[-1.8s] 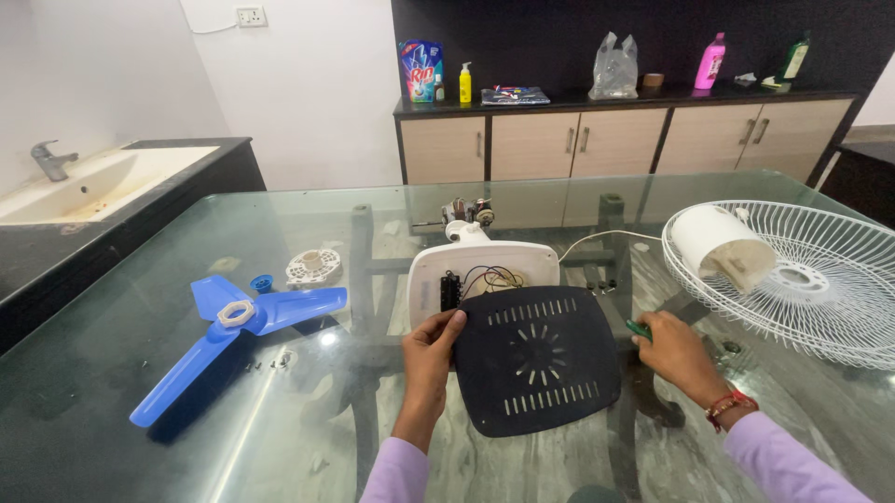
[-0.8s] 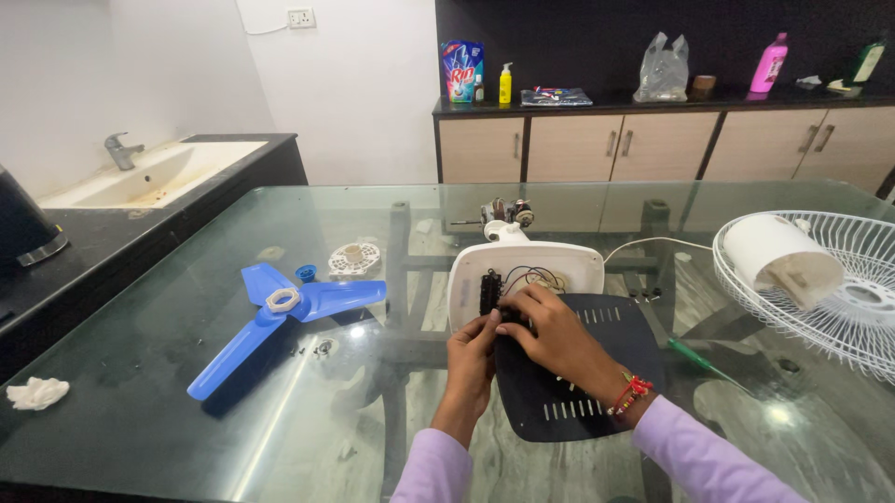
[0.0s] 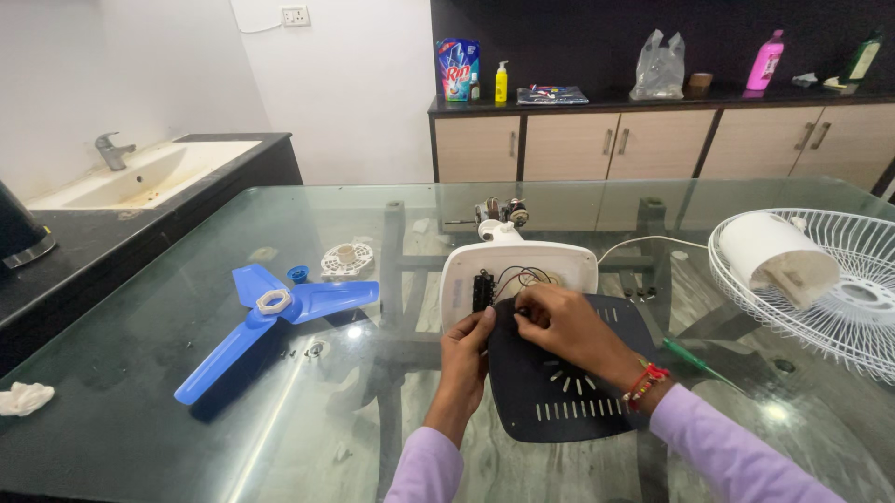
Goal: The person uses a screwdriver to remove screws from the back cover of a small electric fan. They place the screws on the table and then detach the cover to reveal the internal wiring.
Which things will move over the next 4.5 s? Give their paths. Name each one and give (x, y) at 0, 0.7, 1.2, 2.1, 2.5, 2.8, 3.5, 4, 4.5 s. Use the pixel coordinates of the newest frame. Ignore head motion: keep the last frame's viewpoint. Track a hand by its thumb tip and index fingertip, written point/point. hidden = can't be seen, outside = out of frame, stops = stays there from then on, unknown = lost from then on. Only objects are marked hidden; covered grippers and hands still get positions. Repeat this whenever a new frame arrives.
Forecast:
small screw: (516, 313) (676, 254) (670, 295) hidden hidden hidden hidden hidden (689, 291)
right hand: (519, 319)/(523, 306) (677, 264)/(683, 253) (672, 302)/(678, 291) (672, 312)/(665, 307) (678, 314)/(672, 308) (681, 317)/(672, 306) (684, 310)/(679, 305) (673, 317)/(672, 305) (691, 297)/(692, 285)

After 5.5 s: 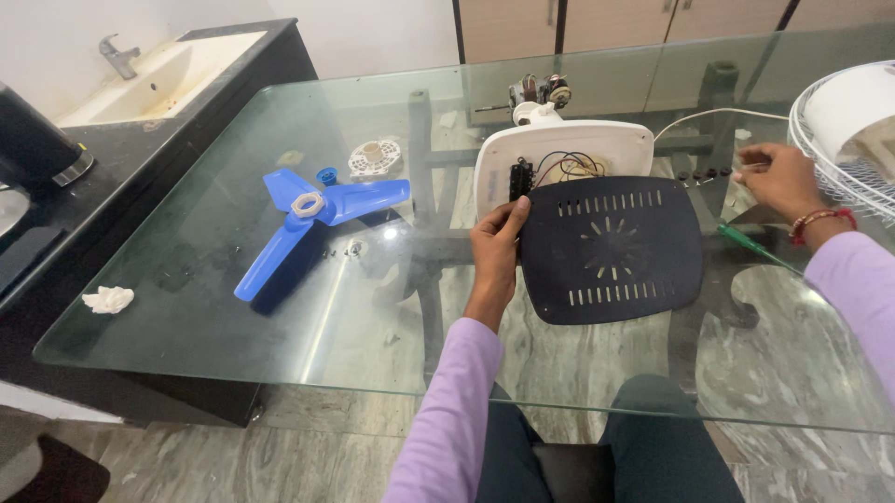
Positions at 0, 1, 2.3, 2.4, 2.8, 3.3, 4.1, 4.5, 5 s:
small screw: (733, 172) (732, 178) (705, 178) (708, 179) (710, 180) (722, 183) stops
left hand: (523, 201)/(532, 203) (520, 202)/(527, 203) (516, 204)/(523, 205) (515, 204)/(524, 203) (515, 203)/(525, 203) (513, 203)/(521, 204) (508, 203)/(509, 197) (525, 211)/(514, 204) (531, 210)/(522, 204)
right hand: (734, 177)/(740, 155) (737, 185)/(743, 177) (711, 184)/(711, 178) (711, 183)/(713, 179) (714, 183)/(726, 185) (722, 165)/(736, 169) (663, 210)/(669, 192) (674, 204)/(674, 197) (680, 205)/(679, 200)

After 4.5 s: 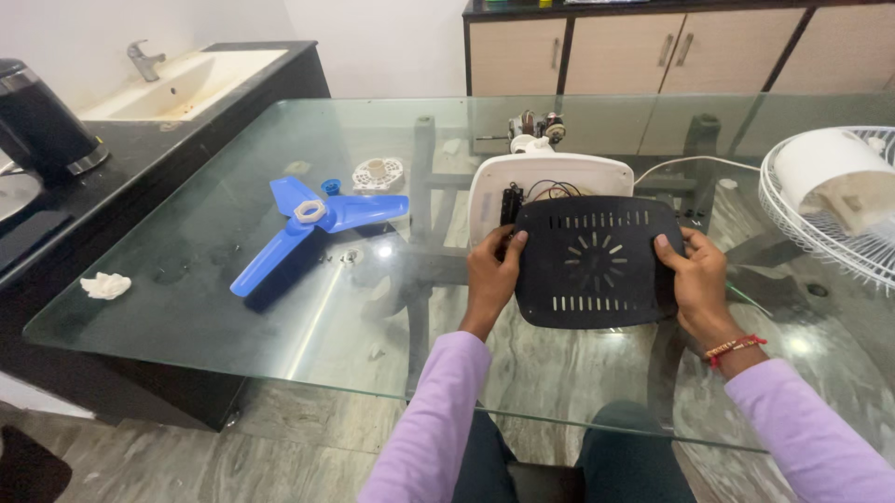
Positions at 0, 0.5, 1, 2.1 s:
left hand: (522, 233)/(513, 226) (528, 233)/(520, 227) (527, 231)/(520, 227) (523, 220)/(517, 201)

